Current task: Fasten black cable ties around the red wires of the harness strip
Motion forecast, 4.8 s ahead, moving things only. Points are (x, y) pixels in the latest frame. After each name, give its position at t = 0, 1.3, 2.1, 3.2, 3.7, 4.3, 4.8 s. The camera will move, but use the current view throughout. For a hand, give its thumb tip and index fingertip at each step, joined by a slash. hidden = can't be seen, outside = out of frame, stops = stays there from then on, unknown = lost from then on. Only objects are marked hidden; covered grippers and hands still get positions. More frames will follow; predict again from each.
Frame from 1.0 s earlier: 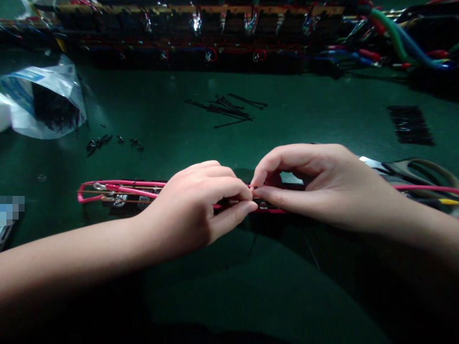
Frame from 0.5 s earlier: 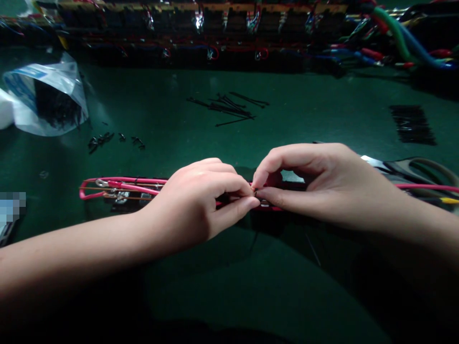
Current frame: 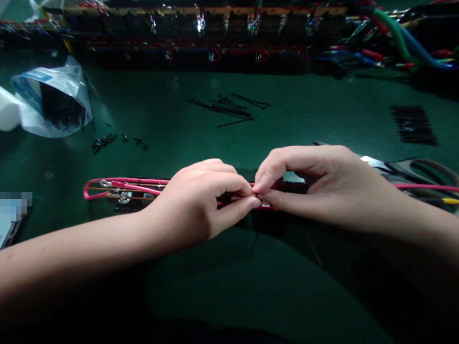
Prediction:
left hand: (251, 197)/(245, 206) (251, 198)/(242, 207) (251, 196)/(244, 204) (251, 196)/(245, 201) (253, 198)/(252, 198) (250, 197)/(246, 203) (247, 198)/(247, 206)
right hand: (255, 201)/(260, 198) (255, 195)/(258, 194) (258, 195)/(261, 199) (259, 198)/(265, 203) (263, 198)/(265, 204) (264, 200)/(265, 204) (263, 194)/(266, 200)

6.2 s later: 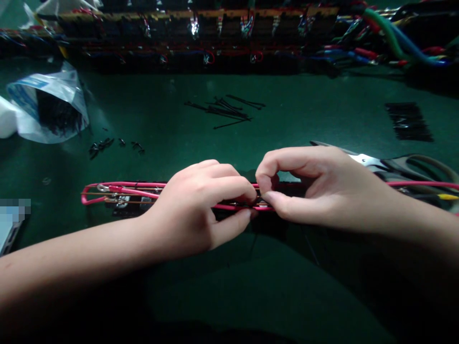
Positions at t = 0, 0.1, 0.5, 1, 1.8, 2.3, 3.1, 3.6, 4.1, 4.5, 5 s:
left hand: (247, 204)/(248, 206) (245, 204)/(250, 206) (252, 237)/(244, 238) (251, 254)/(252, 241) (247, 256)/(258, 241) (246, 244)/(254, 230) (249, 247)/(256, 236) (248, 241)/(255, 232) (250, 233)/(249, 226) (250, 230)/(245, 230) (249, 234)/(252, 225)
right hand: (263, 197)/(270, 201) (261, 194)/(269, 197) (267, 170)/(270, 180) (266, 158)/(270, 176) (263, 158)/(269, 180) (261, 159)/(269, 182) (260, 162)/(269, 183) (257, 163)/(269, 182) (258, 164)/(268, 182) (261, 168)/(268, 185) (259, 168)/(267, 184)

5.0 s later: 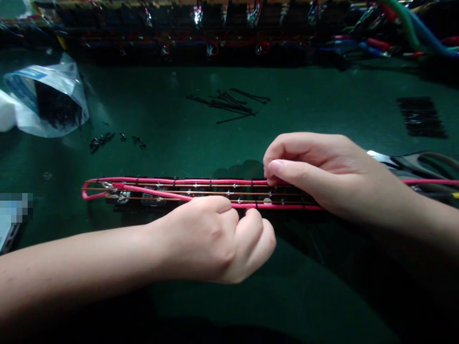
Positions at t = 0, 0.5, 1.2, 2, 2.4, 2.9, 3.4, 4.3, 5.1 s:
left hand: (253, 232)/(256, 223) (260, 261)/(262, 249) (260, 250)/(262, 237) (259, 249)/(265, 233) (255, 241)/(260, 231) (261, 256)/(263, 240) (224, 202)/(226, 189) (207, 200)/(216, 182) (190, 194)/(184, 206)
right hand: (265, 164)/(273, 181) (267, 211)/(252, 211) (266, 204)/(254, 210) (268, 205)/(252, 210) (267, 207)/(253, 212) (270, 206)/(255, 211) (258, 204)/(242, 192) (259, 205)/(241, 187) (255, 203)/(240, 187)

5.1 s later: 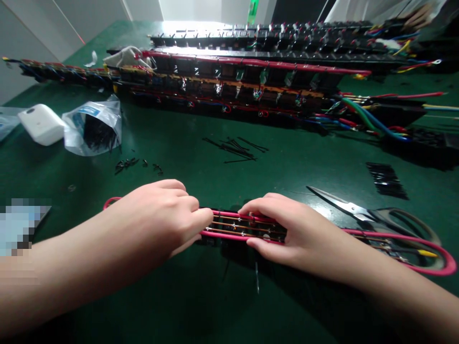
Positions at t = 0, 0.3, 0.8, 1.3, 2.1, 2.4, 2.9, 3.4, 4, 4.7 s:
harness strip with red wires: (273, 230) (273, 230) (272, 230) (272, 231) (276, 228) (280, 227) stops
bunch of black cable ties: (235, 148) (235, 148) (235, 148) (235, 148) (235, 148) (235, 148) (235, 148) (237, 156) (222, 176) (219, 176)
left hand: (198, 223)/(190, 233) (188, 223)/(187, 229) (190, 228)/(195, 210) (198, 225)/(199, 216) (225, 223)/(229, 213) (217, 186)/(220, 170) (237, 167)/(244, 133) (235, 157)/(239, 157) (216, 178)/(214, 176) (199, 173)/(199, 176)
right hand: (251, 238)/(239, 221) (252, 239)/(240, 221) (252, 237)/(240, 220) (252, 237)/(239, 221) (258, 231)/(253, 221) (257, 232)/(255, 222) (258, 233)/(256, 222) (258, 235)/(257, 223) (256, 233)/(255, 223) (256, 232)/(256, 222)

